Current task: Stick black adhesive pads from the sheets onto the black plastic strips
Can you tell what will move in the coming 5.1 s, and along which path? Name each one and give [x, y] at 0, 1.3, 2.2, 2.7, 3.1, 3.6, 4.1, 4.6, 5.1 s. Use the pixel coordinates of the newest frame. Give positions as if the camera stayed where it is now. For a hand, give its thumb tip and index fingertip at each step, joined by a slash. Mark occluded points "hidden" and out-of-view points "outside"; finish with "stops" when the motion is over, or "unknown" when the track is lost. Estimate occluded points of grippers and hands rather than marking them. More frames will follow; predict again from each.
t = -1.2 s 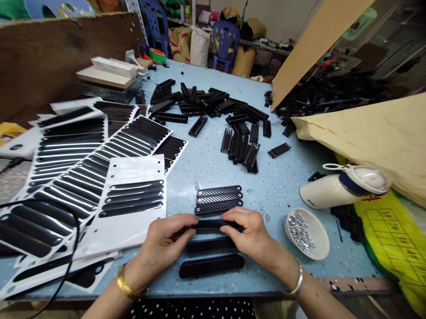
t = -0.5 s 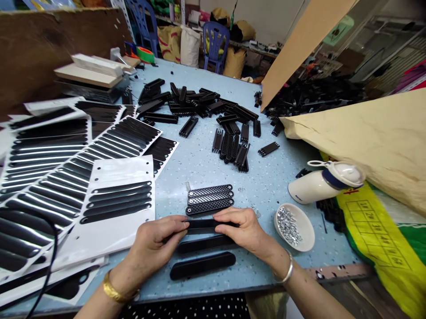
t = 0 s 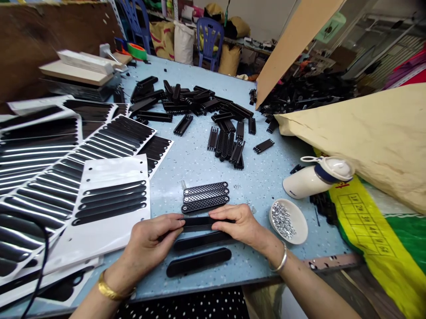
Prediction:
black plastic strip: [199, 262] [178, 274] [200, 266] stops
black plastic strip: [200, 240] [173, 264] [200, 253] stops
black plastic strip: [198, 223] [181, 245] [200, 241] stops
white backing sheet with black pads: [109, 206] [99, 213] outside [113, 280] [125, 275] [104, 233] [79, 191] stops
black adhesive pad: hidden hidden hidden outside [75, 300] [120, 263] [164, 294] [187, 280] [217, 232]
left hand: [179, 227]/[187, 226] [75, 268]/[100, 248] outside outside outside outside/[20, 289] [31, 275]/[41, 276] [165, 275]/[163, 290] [181, 239]/[189, 235]
right hand: [212, 227]/[209, 218] [178, 266]/[168, 257] outside outside/[67, 318] [85, 294]/[86, 300] [126, 248]/[132, 252] [154, 300]/[148, 290] [215, 287]/[205, 283] [227, 234]/[223, 234]

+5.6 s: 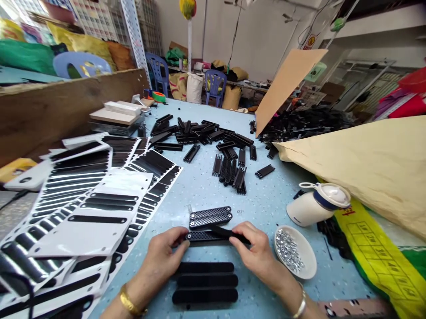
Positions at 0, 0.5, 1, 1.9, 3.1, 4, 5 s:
black plastic strip: [207, 237] [207, 245] [206, 245] [204, 246] [205, 245] [211, 253] [211, 253]
white backing sheet with black pads: [101, 213] [101, 213] [101, 213] [101, 213] [101, 213] [109, 211] outside
black adhesive pad: [228, 234] [208, 246] [205, 243] [204, 244] [205, 243] [210, 252] [210, 252]
left hand: [187, 239]/[191, 234] [187, 246]/[192, 242] [187, 246]/[192, 243] [186, 244]/[192, 238] [188, 244]/[194, 244] [85, 268]/[117, 237] outside
right hand: [233, 235]/[231, 235] [223, 245]/[219, 241] [220, 244]/[215, 240] [217, 242]/[214, 243] [218, 244]/[214, 236] [234, 251]/[231, 243] outside

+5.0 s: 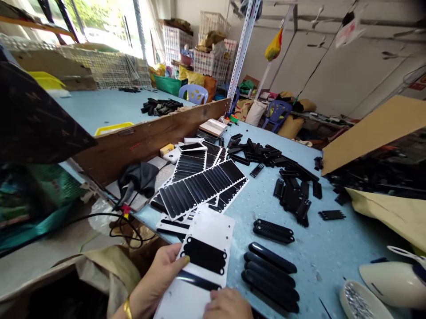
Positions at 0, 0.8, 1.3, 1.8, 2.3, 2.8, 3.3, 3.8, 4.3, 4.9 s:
black plastic strip: [274, 235] [274, 235] [274, 235] [274, 235] [274, 235] [274, 235] [269, 238] [269, 240] stops
white backing sheet with black pads: [202, 261] [211, 259] [217, 203] [224, 203] stops
black adhesive pad: hidden [222, 240] [309, 242] [274, 255] [276, 239] [299, 229] [279, 239] [269, 238] stops
left hand: [199, 259]/[202, 257] [210, 247]/[219, 245] [208, 190]/[204, 180] [283, 245]/[279, 254] [279, 225]/[274, 230] [264, 216]/[257, 218] [261, 226]/[259, 227] [260, 229]/[260, 227] [259, 229]/[260, 227] [259, 229]/[258, 224]
right hand: [203, 308]/[200, 311] [224, 235]/[217, 244] [328, 225]/[315, 222] [284, 261]/[280, 244] [301, 253]/[298, 240] [314, 240]/[309, 237] [302, 247]/[296, 242] [294, 245]/[287, 236] [290, 245]/[283, 236] [292, 243]/[283, 237]

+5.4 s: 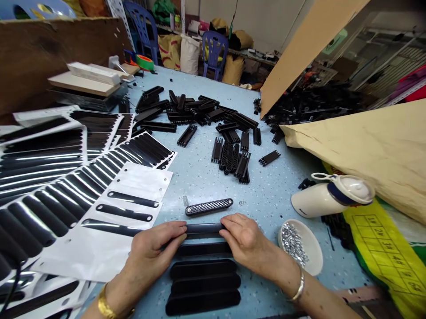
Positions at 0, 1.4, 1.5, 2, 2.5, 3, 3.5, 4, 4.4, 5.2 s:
black plastic strip: [204, 231] [204, 243] stops
black adhesive pad: [204, 229] [203, 242] stops
black adhesive pad: hidden outside outside outside outside outside [99, 299] outside [223, 244] [215, 198]
small white backing sheet: [37, 301] [37, 301] [37, 301] outside outside outside [52, 312] [50, 296] stops
left hand: [183, 235]/[190, 231] outside outside outside outside outside unknown
right hand: [225, 230]/[217, 227] outside outside outside outside outside [93, 267]/[101, 267] outside/[195, 314] [241, 254]/[230, 244] [225, 204]/[221, 205]

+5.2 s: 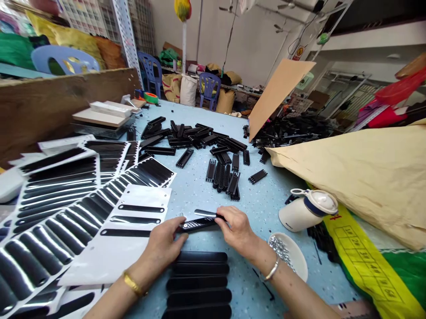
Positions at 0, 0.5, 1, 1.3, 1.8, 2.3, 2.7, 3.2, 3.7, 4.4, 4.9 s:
black plastic strip: [198, 313] [198, 313] [198, 313] [198, 313] [198, 313] [198, 313] [198, 313] [198, 313] [198, 313] [192, 318] outside
black plastic strip: [198, 298] [198, 298] [198, 298] [198, 298] [198, 298] [198, 298] [198, 298] [198, 298] [198, 298] [194, 301] [194, 308]
black plastic strip: [197, 284] [197, 284] [197, 284] [197, 284] [197, 284] [197, 284] [197, 284] [197, 284] [197, 284] [196, 289] [195, 294]
black plastic strip: [200, 269] [200, 269] [200, 269] [200, 269] [200, 269] [200, 269] [200, 269] [200, 269] [200, 269] [201, 278] [201, 281]
black plastic strip: [201, 257] [201, 257] [201, 257] [201, 257] [201, 257] [201, 257] [201, 257] [201, 257] [201, 257] [203, 266] [204, 268]
black plastic strip: [198, 224] [198, 236] [196, 237] [196, 238] [197, 237] [197, 237] [197, 236] [197, 236] [202, 235] [204, 252] [204, 255]
black adhesive pad: [200, 269] [200, 269] [200, 269] [200, 269] [200, 269] [200, 269] [200, 269] [200, 269] [200, 269] [200, 275] [200, 279]
black adhesive pad: [201, 256] [201, 256] [201, 256] [201, 256] [201, 256] [201, 256] [201, 256] [201, 256] [201, 256] [204, 265] [204, 267]
black adhesive pad: [209, 214] [197, 233] [194, 234] [194, 234] [196, 234] [196, 233] [196, 232] [197, 233] [202, 232] [204, 254] [206, 256]
left hand: [184, 233]/[187, 223] [183, 238]/[187, 235] [182, 238]/[187, 235] [183, 237]/[187, 235] [182, 237]/[189, 234] [183, 236]/[190, 236] [184, 236]/[190, 236] [183, 237]/[189, 237] [183, 237]/[187, 235] outside/[189, 257] outside/[192, 258]
right hand: [218, 219]/[215, 220] [214, 234]/[208, 234] [210, 234]/[205, 237] [209, 233]/[204, 237] [208, 234]/[203, 235] [207, 233]/[201, 232] [208, 234]/[202, 231] [208, 236]/[203, 231] [232, 214]/[227, 214] outside/[224, 249] outside/[221, 261]

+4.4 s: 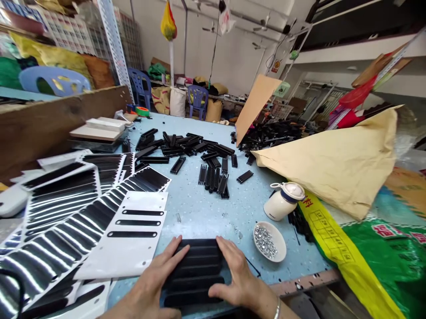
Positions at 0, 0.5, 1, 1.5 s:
black plastic strip: [192, 299] [192, 298] [194, 272] [196, 251]
black plastic strip: [193, 284] [194, 287] [196, 262] [197, 242]
black plastic strip: [194, 272] [193, 275] [196, 253] [198, 235]
black plastic strip: [197, 261] [196, 265] [197, 245] [197, 229]
black plastic strip: [199, 252] [198, 255] [200, 237] [201, 222]
black plastic strip: [199, 243] [200, 245] [200, 220] [201, 201]
left hand: [164, 306]/[187, 246] [171, 300]/[189, 245] [180, 247]/[182, 234] [184, 231]/[179, 244]
right hand: [208, 296]/[216, 238] [216, 295]/[214, 248] [223, 250]/[216, 248] [214, 220]/[218, 240]

